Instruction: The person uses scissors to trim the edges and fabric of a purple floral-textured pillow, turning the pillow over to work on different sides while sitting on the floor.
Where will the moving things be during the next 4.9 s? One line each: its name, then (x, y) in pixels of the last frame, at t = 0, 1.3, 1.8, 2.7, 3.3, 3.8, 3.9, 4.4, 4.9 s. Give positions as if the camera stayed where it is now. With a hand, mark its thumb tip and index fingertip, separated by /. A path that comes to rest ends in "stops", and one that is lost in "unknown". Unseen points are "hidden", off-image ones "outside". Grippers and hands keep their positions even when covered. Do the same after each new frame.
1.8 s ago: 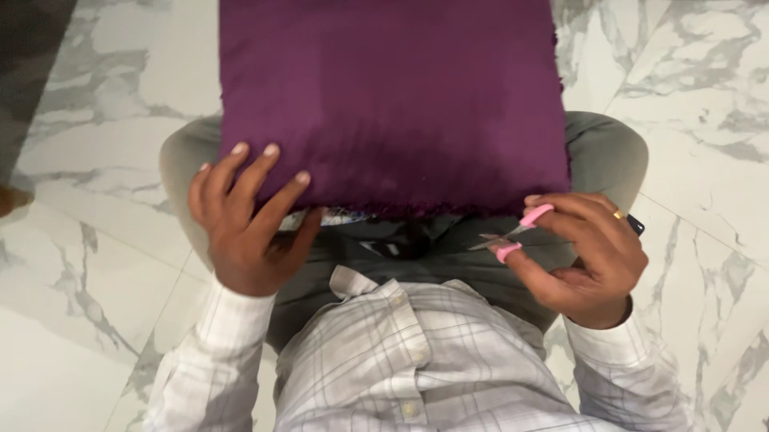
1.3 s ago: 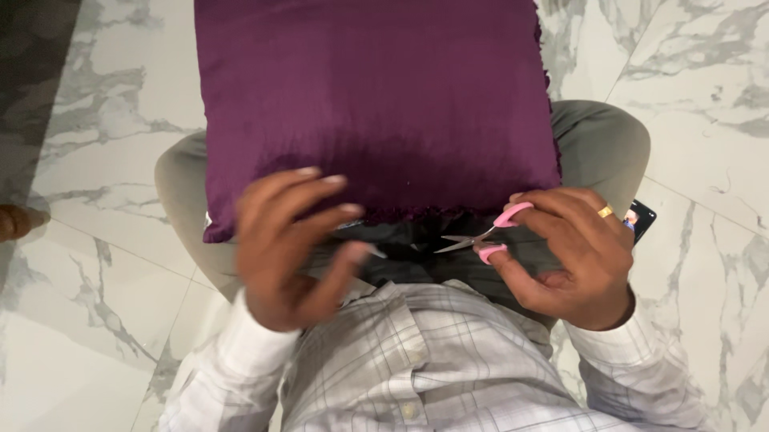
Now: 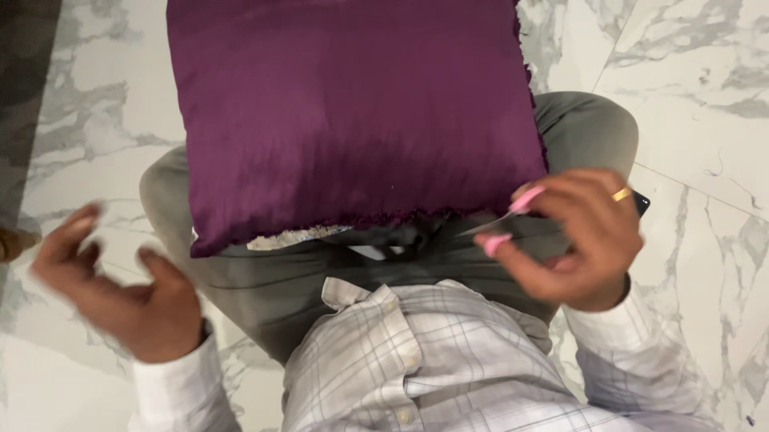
purple pillow with white fabric roses: (354, 96) (345, 171) (381, 165) (357, 148) (346, 143) (354, 135) (340, 139) (346, 140) (347, 141)
pink-handled scissors: (502, 221) (642, 154) (573, 127) (643, 70) (589, 103) (581, 115) (582, 111) (581, 106) (578, 104)
left hand: (153, 245)/(123, 226) (162, 158)/(191, 150) (202, 156)/(218, 150) (148, 216)/(193, 175) (231, 237)/(177, 159) (292, 235)/(278, 216) (333, 229)/(324, 220) (340, 217)/(338, 180) (344, 195)/(340, 172)
right hand: (484, 228)/(523, 201) (659, 171)/(599, 160) (581, 141)/(552, 155) (691, 73)/(599, 85) (610, 122)/(540, 123) (603, 129)/(533, 131) (604, 126)/(532, 133) stops

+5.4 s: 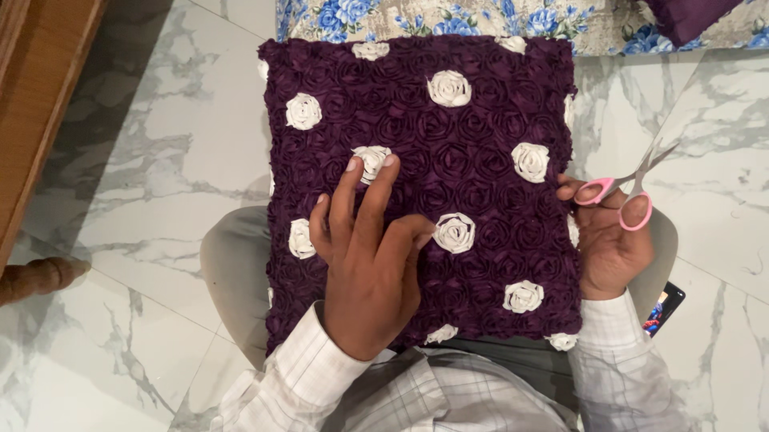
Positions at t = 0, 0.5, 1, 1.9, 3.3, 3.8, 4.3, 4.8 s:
purple pillow with white fabric roses: (421, 192) (423, 192) (422, 191) (426, 192) (427, 195) (428, 195) (417, 194) (391, 201)
pink-handled scissors: (627, 186) (627, 189) (625, 187) (626, 191) (626, 192) (624, 191) (617, 289) (455, 246)
left hand: (420, 232)/(423, 230) (429, 252)/(430, 227) (427, 251)/(429, 239) (420, 250)/(415, 230) (422, 253)/(420, 257) (430, 250)/(429, 255) (427, 244)/(430, 245) (422, 244)/(425, 246)
right hand: (654, 203)/(584, 204) (651, 204)/(583, 207) (652, 202)/(582, 206) (649, 211)/(582, 212) (650, 215)/(583, 215) (650, 213)/(582, 212) (612, 330)/(582, 314) (450, 256)/(474, 236)

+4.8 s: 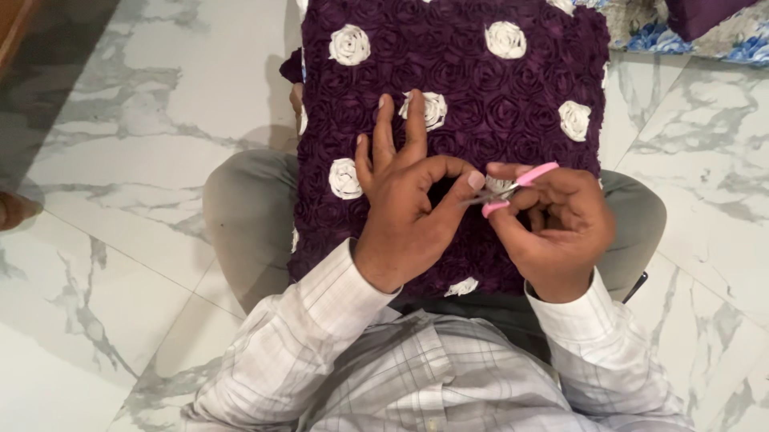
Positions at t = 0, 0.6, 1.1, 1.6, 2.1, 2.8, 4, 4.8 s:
pink-handled scissors: (505, 192) (528, 164) (531, 162) (542, 163) (541, 176) (535, 181) (548, 178) (546, 181)
left hand: (480, 183)/(474, 189) (476, 199)/(466, 185) (469, 189)/(462, 189) (436, 202)/(440, 179) (460, 208)/(449, 186) (460, 222)/(464, 216) (475, 208)/(478, 184) (489, 206)/(480, 196)
right hand: (493, 203)/(531, 181) (502, 182)/(538, 154) (509, 185)/(538, 151) (519, 189)/(544, 157) (503, 198)/(544, 160) (503, 200)/(544, 177) (508, 193)/(559, 169) (507, 200)/(557, 172)

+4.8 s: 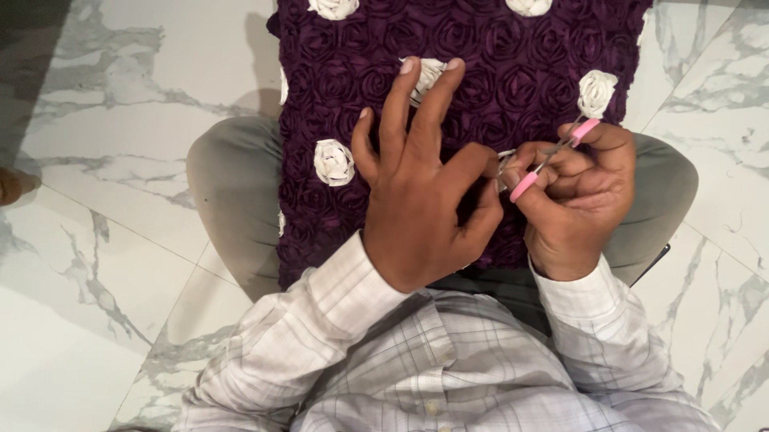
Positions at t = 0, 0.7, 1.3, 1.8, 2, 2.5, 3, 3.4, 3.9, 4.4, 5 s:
purple pillow with white fabric roses: (454, 106) (463, 102) (465, 103) (465, 100) (464, 100) (462, 99) (467, 100) (471, 100) (471, 102) (479, 100) (479, 100)
pink-handled scissors: (558, 152) (539, 257) (490, 215) (489, 200) (487, 198) (494, 193) (594, 198) (602, 195) (589, 192) stops
left hand: (490, 185)/(480, 174) (477, 169)/(477, 166) (479, 166)/(480, 161) (477, 166)/(477, 159) (477, 167)/(475, 157) (476, 161)/(474, 156) (453, 152)/(450, 144) (476, 178)/(470, 148) (466, 184)/(455, 182) (457, 224)/(454, 192) (480, 214)/(472, 195)
right hand: (513, 175)/(571, 141) (537, 308)/(524, 259) (476, 254)/(493, 249) (476, 234)/(488, 236) (475, 231)/(486, 233) (484, 224)/(490, 230) (593, 233)/(548, 229) (605, 230)/(552, 223) (599, 225)/(547, 218) (595, 225)/(549, 215) (589, 230)/(545, 218)

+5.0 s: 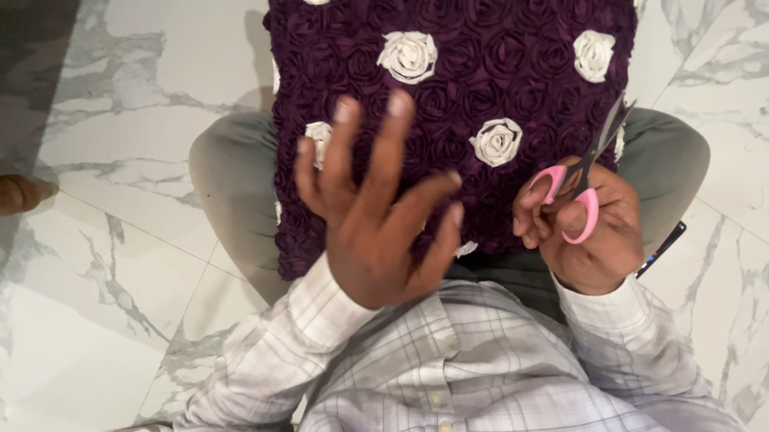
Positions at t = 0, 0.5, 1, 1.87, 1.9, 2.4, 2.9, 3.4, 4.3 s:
purple pillow with white fabric roses: (448, 84) (453, 77) (467, 84) (463, 89) (462, 89) (451, 87) (449, 91) (450, 93) (435, 93)
pink-handled scissors: (582, 173) (550, 206) (534, 198) (508, 173) (509, 171) (515, 178) (513, 171) (511, 168) (563, 180)
left hand: (463, 203)/(454, 184) (443, 137)/(432, 146) (462, 133)/(452, 142) (474, 114)/(460, 121) (474, 115)/(460, 122) (494, 105)/(482, 106) (495, 95)/(492, 90) (514, 98)/(509, 89) (272, 151)/(275, 152)
right hand: (583, 214)/(542, 203) (533, 246)/(527, 223) (521, 224)/(558, 206) (499, 204)/(540, 201) (499, 203)/(540, 200) (508, 209)/(545, 212) (501, 203)/(543, 213) (499, 196)/(541, 211) (538, 200)/(563, 218)

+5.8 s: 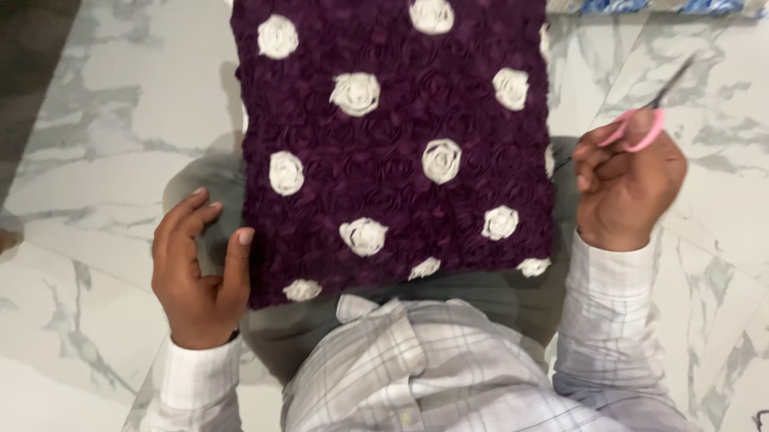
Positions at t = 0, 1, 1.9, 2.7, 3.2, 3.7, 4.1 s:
purple pillow with white fabric roses: (396, 120) (422, 172) (426, 183) (421, 181) (409, 182) (404, 186) (397, 178)
pink-handled scissors: (649, 110) outside outside outside outside outside outside
left hand: (247, 226)/(213, 208) (418, 45)/(414, 15) (396, 63)/outside (397, 90)/(423, 76) (397, 103)/(413, 88) (408, 119)/(412, 118) (405, 121)/(411, 118)
right hand: (647, 119)/(612, 140) outside/(577, 10) outside/(566, 21) outside/(570, 15) outside/(570, 17) outside/(586, 17) (617, 18)/(577, 33)

